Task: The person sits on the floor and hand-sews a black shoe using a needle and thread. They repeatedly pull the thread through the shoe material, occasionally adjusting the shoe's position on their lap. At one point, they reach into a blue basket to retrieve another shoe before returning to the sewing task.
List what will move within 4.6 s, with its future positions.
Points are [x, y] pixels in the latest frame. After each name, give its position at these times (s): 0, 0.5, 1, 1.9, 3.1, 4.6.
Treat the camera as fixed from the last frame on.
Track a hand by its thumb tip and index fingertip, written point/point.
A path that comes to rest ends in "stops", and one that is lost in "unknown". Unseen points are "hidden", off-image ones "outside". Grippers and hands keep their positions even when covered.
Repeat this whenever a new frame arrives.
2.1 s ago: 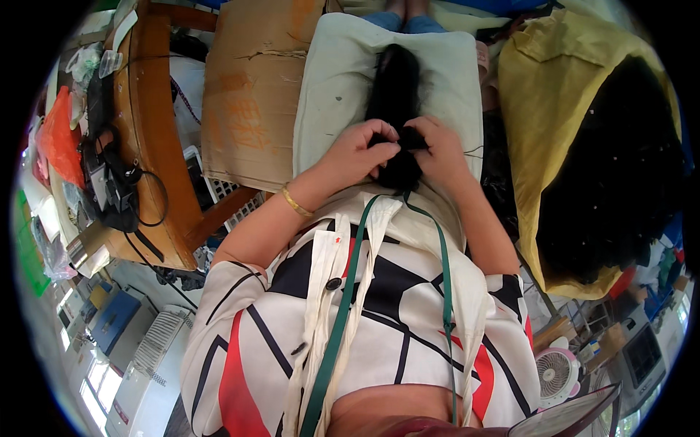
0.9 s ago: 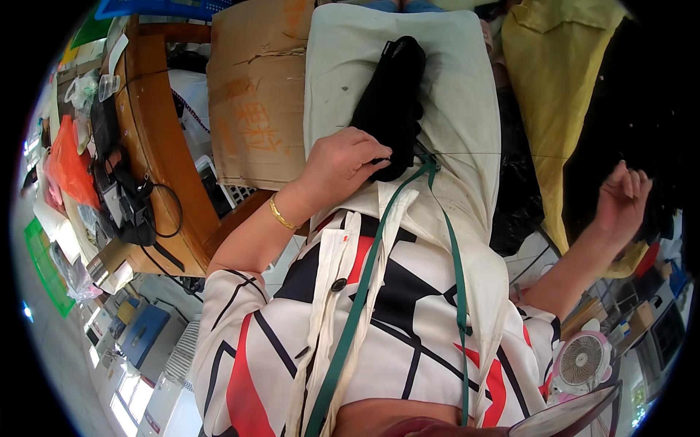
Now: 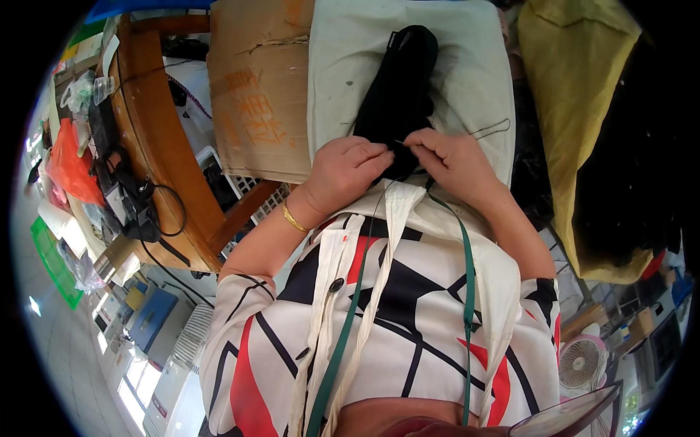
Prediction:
needle with black thread: [402, 143] [400, 145] [398, 144] [401, 84] [400, 142] [394, 139]
left hand: [382, 163]/[389, 157] [383, 163]/[391, 157] [382, 163]/[395, 158] [386, 158]/[390, 149] [384, 152]/[381, 140] [380, 154]/[380, 141]
right hand: [418, 150]/[412, 141] [418, 154]/[410, 144] [409, 147]/[409, 138] [401, 89]/[400, 103] [413, 148]/[411, 141] [400, 143]/[409, 138]

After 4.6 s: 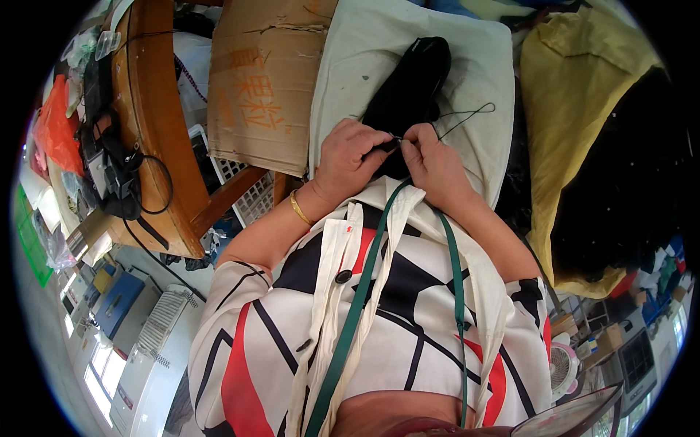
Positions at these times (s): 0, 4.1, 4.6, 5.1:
black cloth shoe: [406, 101] [375, 102] [385, 106] [382, 107]
needle with black thread: [399, 139] [625, 151] [448, 54] [398, 72]
left hand: [384, 151]/[387, 139] [379, 24]/[378, 12] [393, 64]/[376, 60] [385, 79]/[382, 63]
right hand: [405, 143]/[414, 139] [642, 167]/[644, 164] [448, 63]/[452, 47] [404, 81]/[408, 66]

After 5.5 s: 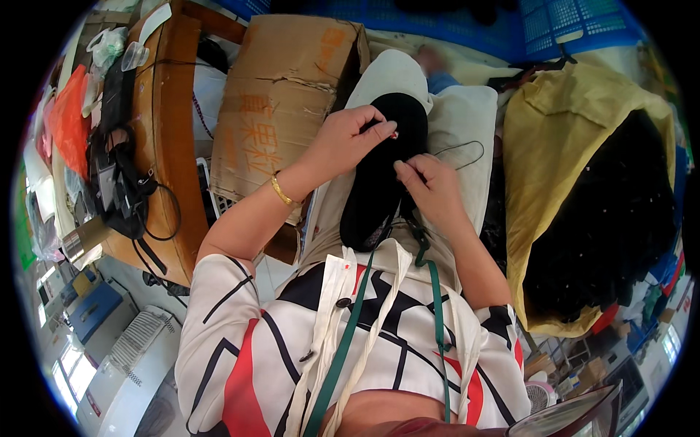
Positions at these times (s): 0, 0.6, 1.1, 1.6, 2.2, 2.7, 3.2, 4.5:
needle with black thread: [398, 163] [409, 158] [410, 196] [468, 244] [404, 155] [386, 148] [386, 140] [393, 135]
left hand: [392, 129]/[383, 133] [398, 119]/[378, 125] [393, 115]/[373, 125] [406, 123]/[387, 110] [384, 123]/[376, 118] [382, 125]/[375, 123] [383, 122]/[376, 129] [385, 122]/[382, 128]
right hand: [397, 170]/[409, 177] [457, 139]/[443, 163] [436, 189]/[418, 191] [471, 252]/[472, 244] [406, 166]/[400, 166] [392, 160]/[387, 158] [388, 151]/[391, 148] [397, 147]/[401, 141]

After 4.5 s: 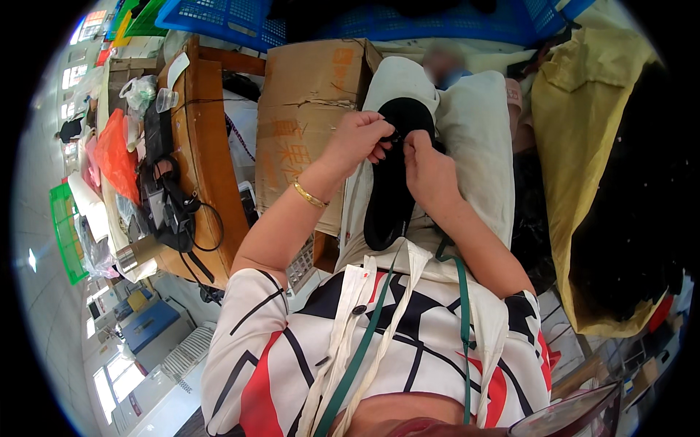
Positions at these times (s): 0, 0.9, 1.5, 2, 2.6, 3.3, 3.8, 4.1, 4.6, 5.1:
black cloth shoe: [390, 177] [397, 172] [399, 172] [401, 173] [393, 187] [394, 223] [397, 224] [399, 225] [392, 227] [390, 225]
needle with black thread: [402, 138] [480, 95] [473, 106] [446, 117] [406, 106] [405, 188] [453, 209] [512, 228] [428, 168] [424, 179]
left hand: [392, 126]/[391, 132] [400, 127]/[388, 137] [399, 148]/[385, 126] [392, 146]/[402, 113] [392, 140]/[396, 112] [420, 187]/[415, 178] [438, 187]/[417, 189] [424, 187]/[417, 188] [422, 187]/[417, 186] [416, 188]/[411, 190]
right hand: [409, 148]/[411, 141] [480, 94]/[471, 104] [481, 130]/[474, 112] [442, 125]/[450, 121] [419, 103]/[414, 119] [403, 191]/[409, 199] [458, 209]/[461, 211] [519, 230]/[514, 227] [431, 172]/[433, 167] [431, 182]/[434, 182]

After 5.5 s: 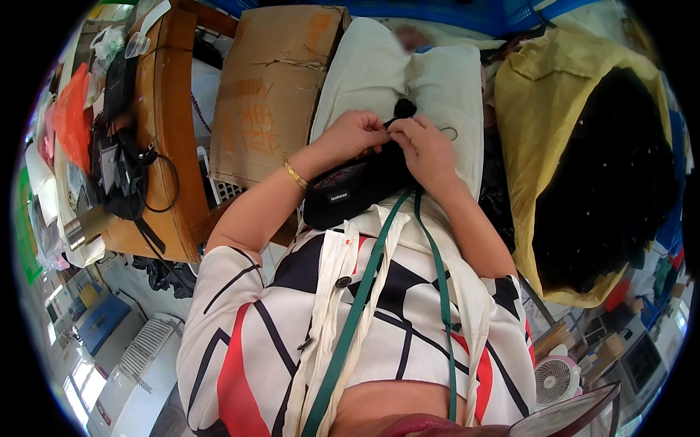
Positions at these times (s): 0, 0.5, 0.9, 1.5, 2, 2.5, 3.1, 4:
black cloth shoe: [360, 184] [371, 177] [371, 173] [372, 174] [372, 174] [364, 180] [362, 179] [374, 177]
needle with black thread: [388, 130] [537, 167] [542, 177] [582, 214] [439, 152] [415, 143] [396, 132] [578, 167]
left hand: [390, 135]/[387, 139] [382, 126]/[380, 133] [394, 136]/[392, 127] [395, 135]/[384, 127] [401, 125]/[385, 125] [395, 133]/[391, 139] [387, 129]/[385, 131] [396, 137]/[393, 133]
right hand: [395, 132]/[397, 128] [555, 173]/[551, 177] [560, 185]/[555, 186] [592, 229]/[587, 231] [448, 159]/[450, 148] [415, 154]/[419, 145] [409, 138]/[410, 139] [580, 167]/[577, 169]

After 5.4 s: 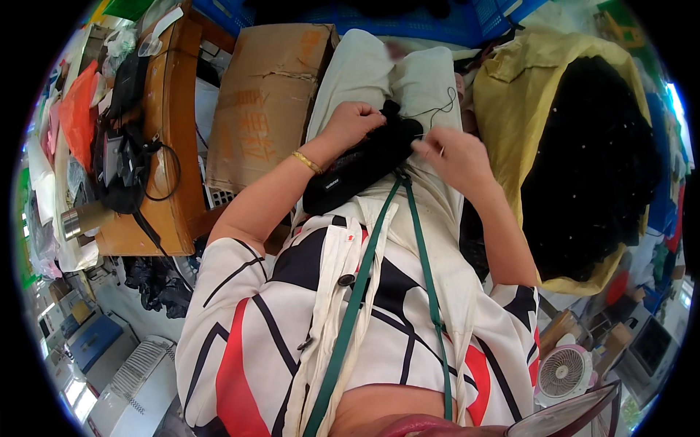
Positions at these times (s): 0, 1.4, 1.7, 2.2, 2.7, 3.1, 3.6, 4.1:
black cloth shoe: [363, 166] [360, 173] [360, 172] [359, 172] [357, 172] [368, 167] [386, 125] [373, 110]
needle with black thread: [416, 140] [395, 125] [395, 125] [395, 125] [393, 127] [444, 144] [439, 132] [439, 133]
left hand: [383, 119]/[382, 123] [384, 119]/[383, 123] [384, 119]/[383, 123] [384, 117]/[383, 121] [389, 126]/[386, 132] [393, 151]/[382, 145] [383, 151]/[376, 146] [398, 148]/[380, 142]
right hand: [415, 148]/[430, 150] [402, 132]/[409, 130] [401, 132]/[408, 130] [400, 131]/[408, 129] [400, 151]/[411, 141] [446, 148]/[448, 145] [439, 136]/[435, 140] [435, 139]/[442, 136]

